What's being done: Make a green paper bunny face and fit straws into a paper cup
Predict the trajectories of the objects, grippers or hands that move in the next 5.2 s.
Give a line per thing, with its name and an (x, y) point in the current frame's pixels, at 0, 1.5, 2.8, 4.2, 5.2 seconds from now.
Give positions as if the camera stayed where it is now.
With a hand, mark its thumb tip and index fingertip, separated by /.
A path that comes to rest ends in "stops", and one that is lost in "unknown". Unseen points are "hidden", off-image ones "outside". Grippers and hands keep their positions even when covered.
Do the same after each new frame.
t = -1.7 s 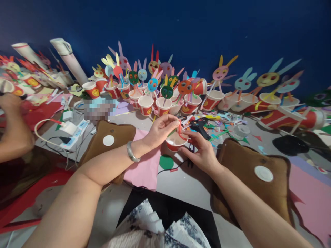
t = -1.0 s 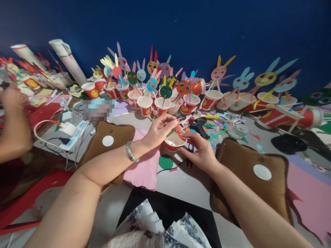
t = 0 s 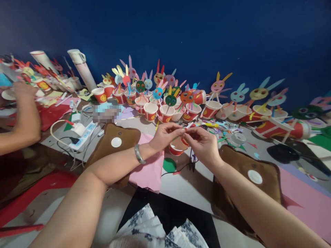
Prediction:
red paper cup with green and red straws: (177, 146) (179, 145) (180, 145) (156, 120) (161, 123)
left hand: (187, 130)/(185, 130) (139, 135)/(137, 130) (190, 131)/(186, 130) (156, 99)/(152, 101) (162, 118)/(162, 112)
right hand: (183, 133)/(184, 133) (185, 133)/(186, 133) (185, 133)/(185, 133) (183, 134)/(183, 135) (174, 144)/(171, 141)

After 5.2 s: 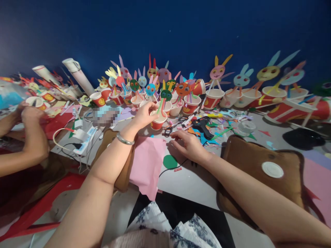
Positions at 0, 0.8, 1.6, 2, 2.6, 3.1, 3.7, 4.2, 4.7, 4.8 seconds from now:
red paper cup with green and red straws: (158, 121) (164, 126) (173, 123) (174, 124) (181, 134) (181, 132) (182, 133) stops
left hand: (158, 115)/(157, 109) (158, 118)/(164, 114) (172, 131)/(175, 110) (174, 136)/(176, 114) (182, 146)/(186, 126) (183, 145)/(186, 125) (184, 143)/(191, 122) (184, 145)/(190, 121) (186, 146)/(194, 125) (185, 147)/(194, 125)
right hand: (173, 140)/(170, 138) (172, 137)/(174, 123) (178, 132)/(182, 131) (181, 130)/(190, 119) (181, 129)/(182, 128) (181, 130)/(182, 130) (180, 128)/(181, 128) (180, 128)/(181, 130) stops

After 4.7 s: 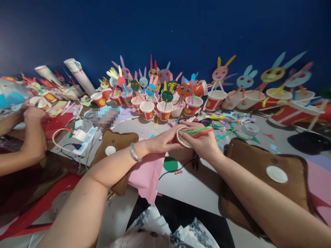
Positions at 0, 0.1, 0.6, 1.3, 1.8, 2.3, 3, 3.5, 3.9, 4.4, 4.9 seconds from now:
red paper cup with green and red straws: (184, 137) (184, 137) (175, 125) (169, 127) (170, 129) (167, 131) (173, 134) (179, 136) (182, 136) (183, 135) (184, 134)
left hand: (187, 149)/(195, 127) (186, 150)/(195, 127) (175, 134)/(176, 116) (169, 134)/(166, 118) (170, 138)/(172, 118) (169, 144)/(176, 116) (178, 147)/(185, 123) (183, 150)/(188, 119) (183, 150)/(188, 125) (185, 148)/(189, 122) (187, 146)/(187, 120)
right hand: (181, 132)/(180, 134) (181, 132)/(180, 132) (183, 128)/(187, 120) (178, 131)/(180, 128) (181, 131)/(181, 130) (177, 133)/(178, 132) (176, 139)/(178, 129) (180, 135)/(179, 132) (182, 133)/(179, 129) (183, 130)/(182, 129) (183, 130)/(183, 126)

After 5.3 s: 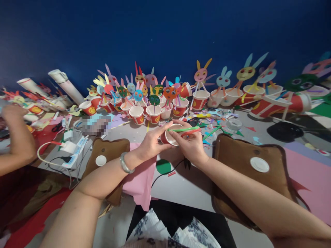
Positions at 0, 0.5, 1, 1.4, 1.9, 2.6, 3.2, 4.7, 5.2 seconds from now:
red paper cup with green and red straws: (172, 135) (167, 129) (163, 124) (164, 128) (165, 129) (164, 135) (162, 136) (147, 125) (139, 126)
left hand: (176, 146)/(175, 122) (171, 140)/(166, 119) (167, 134)/(160, 115) (156, 122)/(161, 117) (156, 127)/(156, 126) (159, 127)/(153, 122) (154, 125)/(158, 127) (145, 111)/(139, 127) (137, 111)/(135, 120)
right hand: (170, 131)/(171, 132) (171, 129)/(175, 123) (171, 129)/(173, 128) (173, 128)/(176, 129) (176, 126)/(179, 131) (174, 130)/(176, 133) (172, 134)/(172, 136) (167, 139)/(164, 131) (166, 140)/(163, 140)

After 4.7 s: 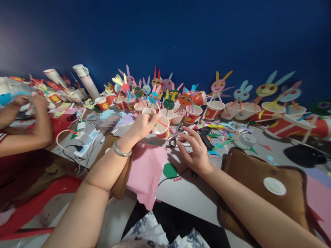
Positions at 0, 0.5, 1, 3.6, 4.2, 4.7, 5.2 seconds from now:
red paper cup with green and red straws: (161, 127) (151, 127) stops
left hand: (161, 114)/(152, 128) (151, 113)/(148, 121) (152, 113)/(146, 120) (192, 139)/(191, 149) (170, 140)/(172, 143) (198, 144)/(196, 150) (194, 143)/(192, 146)
right hand: (179, 144)/(178, 136) (177, 145)/(174, 145) (177, 145)/(174, 145) (169, 164)/(165, 157) (179, 151)/(176, 147) (174, 154)/(172, 151) (169, 170)/(168, 165)

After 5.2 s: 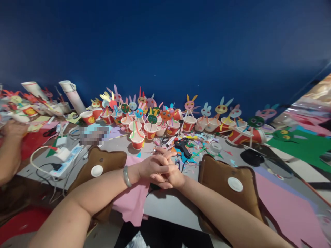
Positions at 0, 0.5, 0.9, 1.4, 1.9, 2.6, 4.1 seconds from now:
left hand: (174, 153)/(173, 155) (172, 153)/(171, 151) (173, 145)/(168, 141) (160, 148)/(160, 148) (157, 159)/(155, 161) (137, 172)/(140, 169) (149, 180)/(145, 175)
right hand: (154, 181)/(153, 175) (162, 159)/(163, 151) (156, 161)/(157, 157) (165, 149)/(165, 144) (159, 155)/(158, 157) (154, 183)/(153, 174) (157, 182)/(158, 173)

